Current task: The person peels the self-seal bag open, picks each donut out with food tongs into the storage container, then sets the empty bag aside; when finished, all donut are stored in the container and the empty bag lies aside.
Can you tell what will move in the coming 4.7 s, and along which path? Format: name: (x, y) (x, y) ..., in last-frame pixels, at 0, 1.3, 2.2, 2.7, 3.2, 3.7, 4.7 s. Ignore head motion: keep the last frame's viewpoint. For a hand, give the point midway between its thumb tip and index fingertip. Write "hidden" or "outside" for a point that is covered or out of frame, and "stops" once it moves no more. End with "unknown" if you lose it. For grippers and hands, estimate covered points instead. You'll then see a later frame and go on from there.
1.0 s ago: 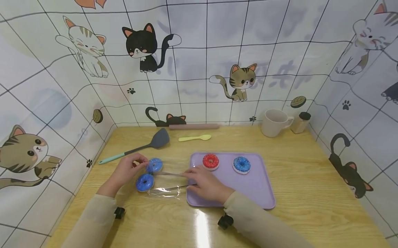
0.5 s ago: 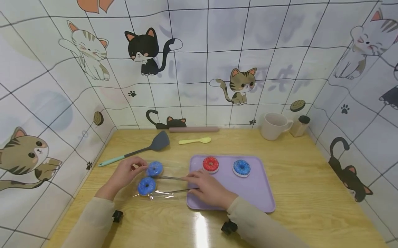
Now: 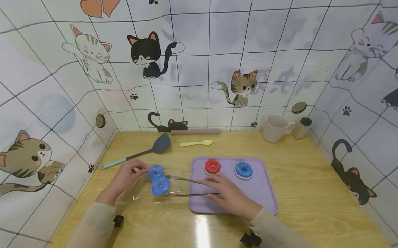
metal food tongs: (192, 187) (249, 190) (290, 196) (289, 198) (285, 194) (246, 184) (197, 178)
blue frosted donut: (160, 186) (213, 182) (249, 188) stops
right hand: (204, 189) (263, 193) (304, 199) (303, 201) (295, 196) (261, 189) (207, 180)

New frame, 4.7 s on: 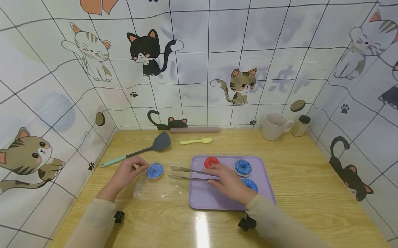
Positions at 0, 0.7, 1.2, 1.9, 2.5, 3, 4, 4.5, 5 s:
metal food tongs: (197, 175) (186, 174) (183, 174) (186, 174) (203, 179) (216, 183) (245, 192) (246, 193) (248, 191)
blue frosted donut: (155, 171) (155, 171) (155, 171) (159, 172) (171, 175) (185, 177) (212, 182) (213, 186) (213, 186)
right hand: (207, 177) (194, 175) (191, 176) (196, 176) (211, 179) (230, 185) (259, 196) (260, 197) (263, 197)

